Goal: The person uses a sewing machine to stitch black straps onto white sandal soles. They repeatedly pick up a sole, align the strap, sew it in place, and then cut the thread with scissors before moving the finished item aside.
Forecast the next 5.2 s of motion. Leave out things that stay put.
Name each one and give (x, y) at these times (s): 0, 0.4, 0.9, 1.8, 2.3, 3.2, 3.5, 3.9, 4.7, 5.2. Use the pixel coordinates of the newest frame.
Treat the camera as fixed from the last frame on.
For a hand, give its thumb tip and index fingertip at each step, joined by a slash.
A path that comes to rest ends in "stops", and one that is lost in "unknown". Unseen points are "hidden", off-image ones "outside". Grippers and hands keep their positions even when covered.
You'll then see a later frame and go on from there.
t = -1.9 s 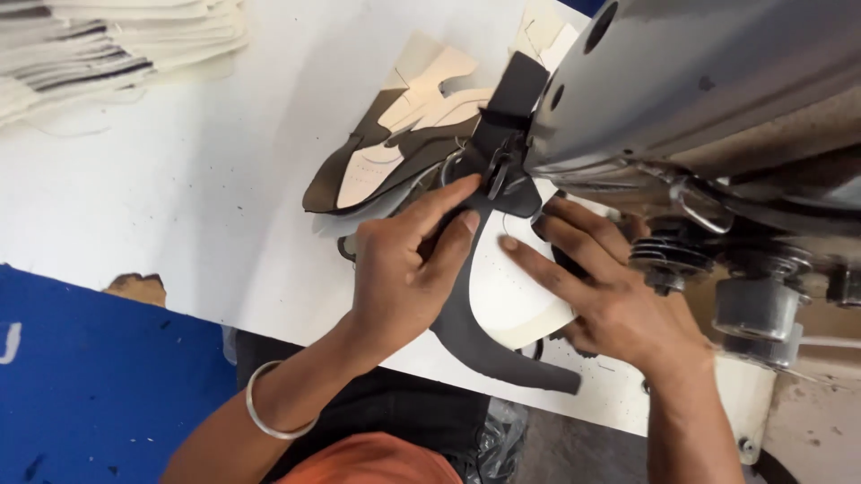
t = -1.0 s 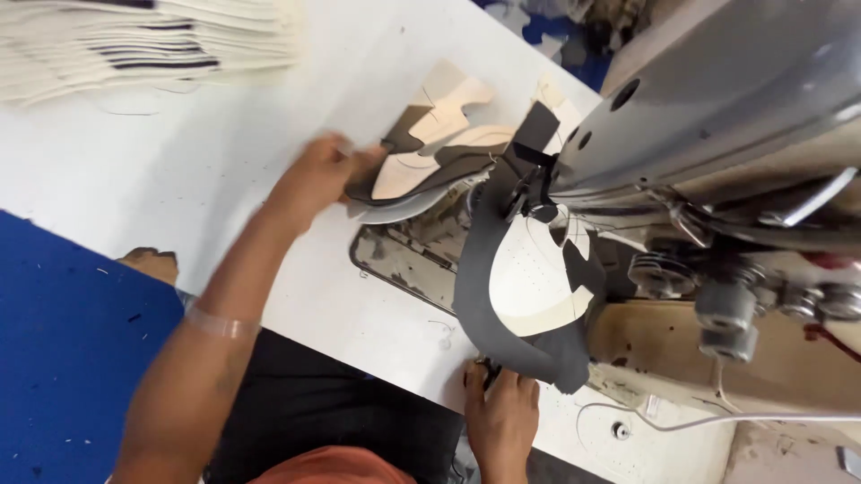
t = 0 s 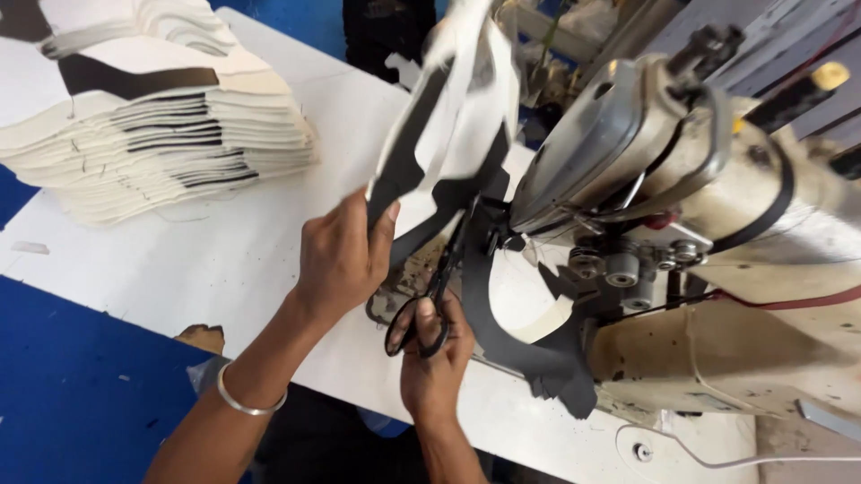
black-handled scissors: (436, 289) (412, 286) (453, 326) stops
white shoe upper with black trim: (522, 289) (506, 290) (499, 290) (502, 281) (504, 276) (505, 282) (506, 280) (509, 276) (509, 280) (508, 288)
left hand: (395, 208)/(380, 191) (471, 296)/(454, 251) (465, 287)/(470, 266) (471, 268)/(470, 247) (466, 258)/(465, 245) (463, 290)/(466, 278) (465, 289)/(464, 280) (457, 295)/(462, 274) (452, 295)/(458, 278) (455, 296)/(454, 285)
right hand: (427, 299)/(414, 288) (451, 396)/(450, 364) (530, 342)/(495, 276) (552, 292)/(515, 258) (542, 322)/(499, 261) (531, 340)/(497, 268) (524, 333)/(495, 262) (488, 326)/(498, 256) (469, 345)/(507, 266) (443, 348)/(507, 273)

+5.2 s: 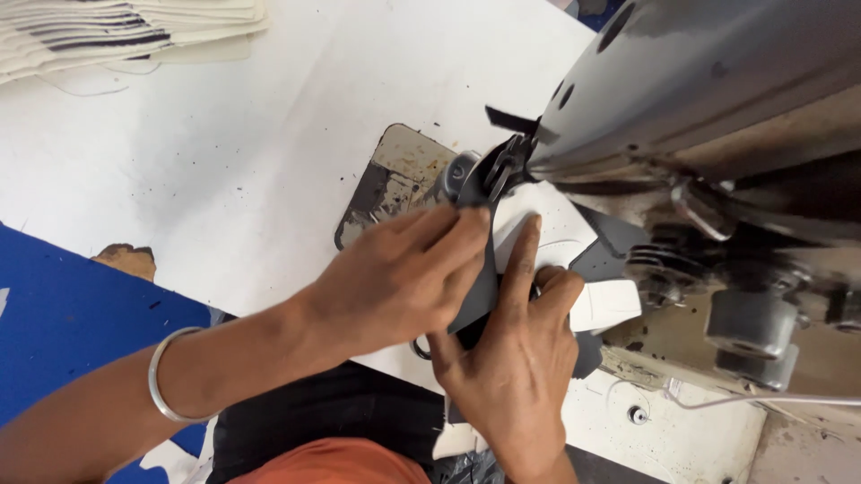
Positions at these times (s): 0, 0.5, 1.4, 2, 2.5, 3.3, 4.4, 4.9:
white shoe upper with black trim: (545, 255) (551, 267) (523, 283) (509, 269) (512, 239) (532, 113) (472, 137) (472, 137)
white shoe upper with black trim: hidden hidden hidden hidden hidden hidden outside (223, 117)
curved black strap: hidden hidden hidden hidden hidden hidden (645, 275) (745, 372)
left hand: (459, 253)/(460, 237) (443, 251)/(461, 228) (459, 267)/(473, 223) (453, 219)/(472, 196) (478, 182)/(509, 151) (463, 129)/(397, 9) outside unknown
right hand: (438, 320)/(546, 222) (417, 317)/(543, 237) (499, 308)/(531, 256) (486, 300)/(515, 265) (511, 249)/(539, 213) (656, 256)/(656, 251) (585, 296)/(634, 292) (675, 396)/(709, 391)

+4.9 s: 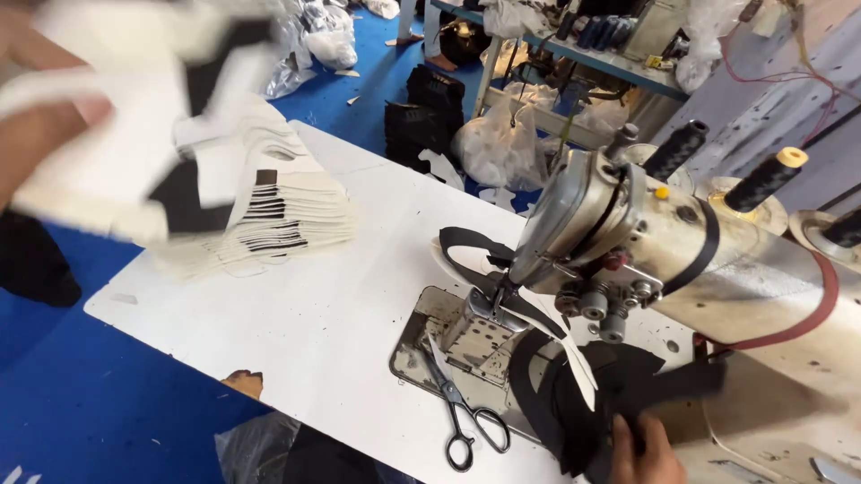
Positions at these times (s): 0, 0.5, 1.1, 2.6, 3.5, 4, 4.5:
white shoe upper with black trim: (321, 254) (444, 364) (457, 375) (448, 430) (436, 436) (425, 448) (448, 364)
curved black strap: (652, 390) (633, 411) (398, 363) (429, 397) (428, 393) (442, 411) (463, 339)
right hand: (618, 420)/(640, 413) (588, 421)/(590, 415) (393, 386)/(396, 388) (488, 392)/(488, 390) (485, 395)/(482, 398) (467, 412)/(469, 407) (504, 333)/(517, 324)

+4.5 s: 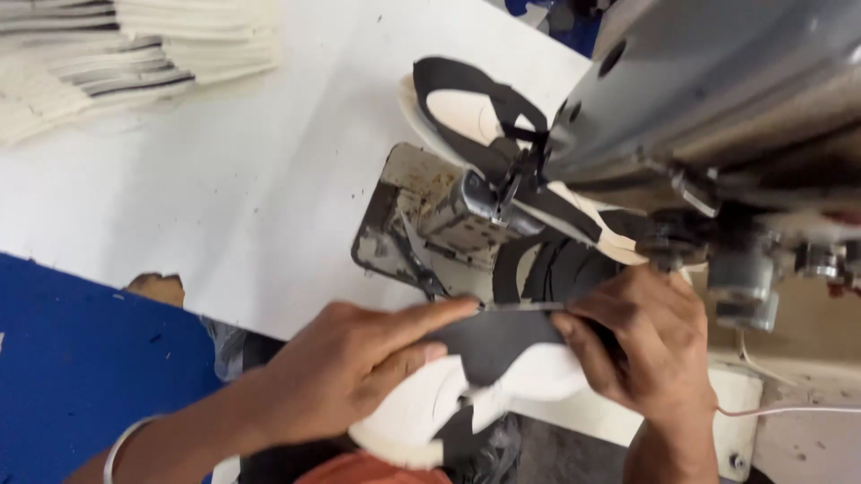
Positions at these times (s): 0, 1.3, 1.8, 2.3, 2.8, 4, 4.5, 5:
black-handled scissors: (421, 269) (421, 269) (421, 269) (421, 269) (424, 340) (462, 325) stops
white shoe upper with black trim: (498, 141) (498, 141) (498, 141) (498, 141) (416, 30) hidden hidden hidden
white shoe upper with black trim: (464, 383) (479, 273) (520, 270) (551, 259) (551, 259) (535, 253) (536, 242) (535, 237)
curved black strap: (491, 336) (471, 209) (480, 230) (497, 235) (497, 235) (478, 231) (488, 240) (488, 248)
left hand: (440, 354)/(464, 316) (464, 224)/(484, 187) (482, 261)/(482, 214) (361, 156)/(342, 140) (328, 58)/(306, 34) (481, 259)/(485, 222) (490, 231)/(492, 205) (489, 237)/(489, 202)
right hand: (556, 312)/(582, 304) (500, 331)/(475, 266) (582, 298)/(507, 254) (525, 341)/(550, 317) (421, 405)/(402, 343) (554, 299)/(540, 219) (577, 281)/(531, 205) (591, 254)/(553, 200)

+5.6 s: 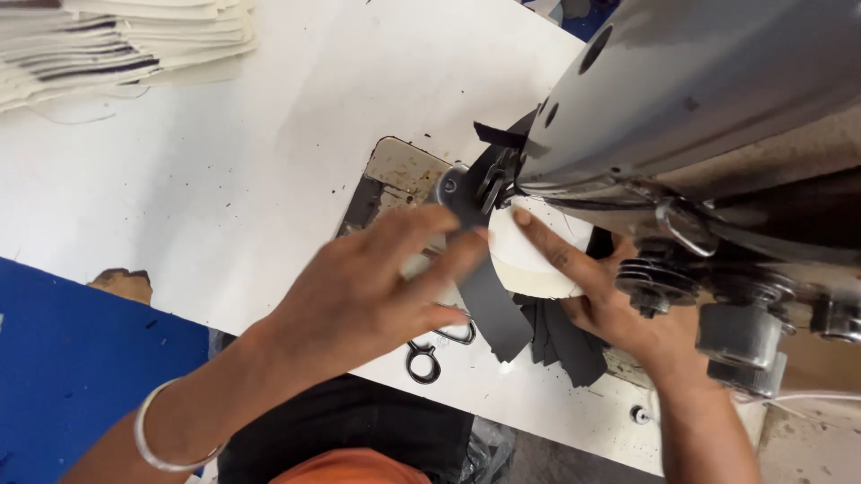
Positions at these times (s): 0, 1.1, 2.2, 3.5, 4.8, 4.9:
white shoe upper with black trim: (531, 242) (526, 251) (533, 255) (519, 294) (504, 274) (503, 269)
curved black strap: (482, 276) (491, 292) (470, 297) (453, 273) (456, 238) (458, 231)
left hand: (470, 286)/(468, 226) (460, 265)/(453, 257) (434, 270)/(452, 236) (430, 299)/(449, 234) (457, 189)/(463, 169) (461, 182)/(480, 156)
right hand: (567, 269)/(530, 200) (541, 326)/(511, 219) (469, 313)/(520, 215) (460, 329)/(514, 258) (503, 251)/(528, 206) (508, 243)/(533, 200)

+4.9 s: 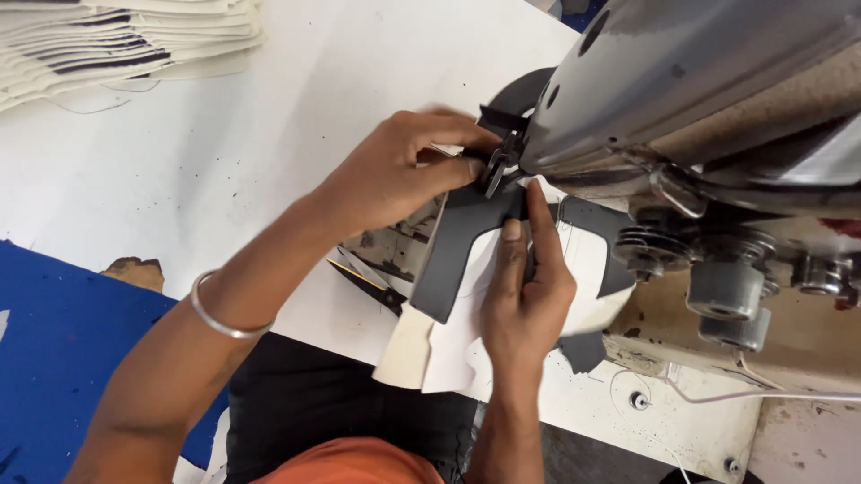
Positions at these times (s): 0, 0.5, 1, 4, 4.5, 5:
white shoe upper with black trim: (511, 249) (527, 185) (484, 114) (490, 214) stops
curved black strap: (468, 215) (495, 185) (426, 123) (458, 257) stops
white shoe upper with black trim: hidden hidden hidden outside (471, 324) (480, 334)
curved black strap: hidden hidden hidden hidden (779, 471) outside
left hand: (471, 168)/(489, 144) (481, 174)/(491, 147) (439, 96)/(434, 58) outside (421, 333)/(426, 299) (419, 313)/(419, 302)
right hand: (515, 226)/(538, 187) (542, 185)/(546, 161) (639, 238)/(643, 233) unknown

